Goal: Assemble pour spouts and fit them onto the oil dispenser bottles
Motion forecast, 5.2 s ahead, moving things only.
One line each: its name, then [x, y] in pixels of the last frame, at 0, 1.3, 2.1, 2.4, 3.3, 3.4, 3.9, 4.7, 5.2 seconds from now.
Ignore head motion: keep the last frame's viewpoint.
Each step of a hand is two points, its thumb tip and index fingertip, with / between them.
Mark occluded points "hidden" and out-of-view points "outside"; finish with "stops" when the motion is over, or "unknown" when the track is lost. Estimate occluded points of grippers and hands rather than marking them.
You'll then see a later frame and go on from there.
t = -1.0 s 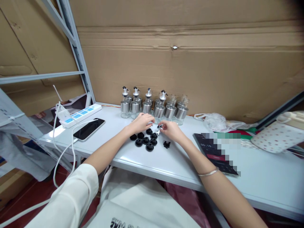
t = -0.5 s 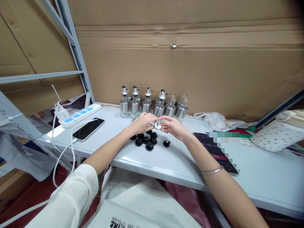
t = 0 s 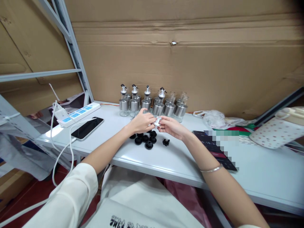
right hand: [157, 122]/[158, 121] [159, 126]/[160, 128] [159, 132]/[160, 134] [161, 135]/[161, 134] [162, 115]/[161, 116] [162, 115]/[160, 116] [161, 118]/[160, 115] [161, 119]/[161, 118] [158, 118]/[161, 118]

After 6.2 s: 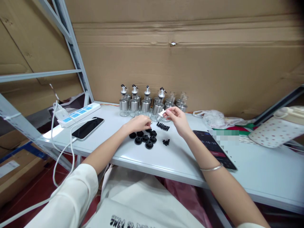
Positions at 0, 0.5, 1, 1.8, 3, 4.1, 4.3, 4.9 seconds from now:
round black stopper: [149, 130] [153, 122] [156, 122] [160, 123] [161, 116] [158, 120] stops
left hand: [150, 127]/[148, 128] [152, 119]/[150, 121] [155, 117]/[152, 120] [157, 122]/[161, 123] [157, 119]/[158, 118] [154, 125]/[161, 117] [154, 125]/[161, 118] [153, 125]/[159, 120]

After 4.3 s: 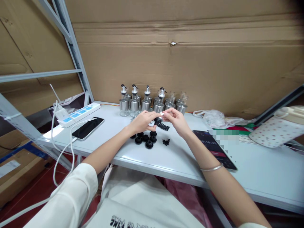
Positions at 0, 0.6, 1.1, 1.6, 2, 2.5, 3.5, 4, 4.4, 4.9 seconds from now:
silver pour spout cap: [161, 117] [160, 116] [160, 116] [157, 119] [158, 119] [156, 122] [155, 125] [155, 125] [157, 120] [151, 118]
round black stopper: [158, 121] [158, 122] [158, 118] [157, 115] [158, 115] [156, 118] [154, 122] [155, 121] [157, 116] [152, 115]
left hand: [154, 125]/[161, 118] [153, 125]/[159, 120] [154, 122]/[160, 116] [155, 118]/[160, 112] [157, 118]/[159, 112] [155, 122]/[152, 123] [153, 124]/[148, 125] [153, 124]/[149, 124] [157, 121]/[155, 117] [152, 119]/[153, 113]
right hand: [163, 113]/[164, 114] [162, 114]/[163, 115] [163, 113]/[164, 115] [158, 119]/[160, 115] [159, 119]/[160, 115] [158, 122]/[159, 118] [156, 126]/[158, 123] [157, 125]/[159, 121] [158, 120]/[162, 116] [157, 121]/[154, 120]

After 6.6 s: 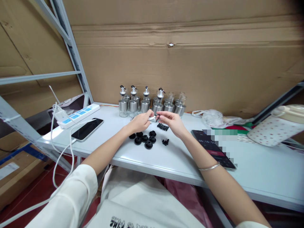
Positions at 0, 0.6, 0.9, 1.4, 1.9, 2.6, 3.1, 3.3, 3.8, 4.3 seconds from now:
left hand: [147, 121]/[153, 118] [147, 123]/[157, 113] [148, 123]/[158, 111] [147, 125]/[160, 111] [149, 124]/[161, 113] [150, 125]/[160, 111] [150, 125]/[158, 108] [150, 125]/[159, 110] [150, 124]/[157, 112] [150, 123]/[157, 112]
right hand: [158, 116]/[156, 114] [158, 117]/[156, 115] [158, 118]/[156, 115] [158, 115]/[157, 115] [157, 115]/[157, 116] [162, 111]/[161, 113] [159, 113]/[160, 115] [159, 114]/[160, 115] [159, 115]/[158, 114] [159, 116]/[156, 118]

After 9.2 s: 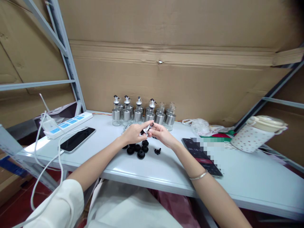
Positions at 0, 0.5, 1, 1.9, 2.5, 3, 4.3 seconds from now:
silver pour spout cap: [146, 130] [147, 129] [150, 125] [162, 114] [166, 116] hidden [174, 116]
round black stopper: [143, 132] [143, 131] hidden hidden hidden hidden [169, 118]
small black spout lever: [151, 125] [150, 125] [153, 122] [163, 120] [169, 118] [175, 120] [178, 115]
glass oil bottle with steel sleeve: [160, 118] [160, 118] [160, 118] [159, 119] [159, 120] [153, 125] [149, 126]
left hand: [143, 134]/[152, 122] [144, 134]/[150, 123] [145, 130]/[148, 118] [144, 127]/[144, 120] [145, 129]/[146, 118] [147, 134]/[151, 116] [143, 132]/[148, 117]
right hand: [149, 130]/[147, 129] [149, 129]/[146, 127] [151, 123]/[149, 124] [160, 115]/[163, 107] [165, 115]/[167, 114] [170, 115]/[170, 117] [180, 108]/[167, 114]

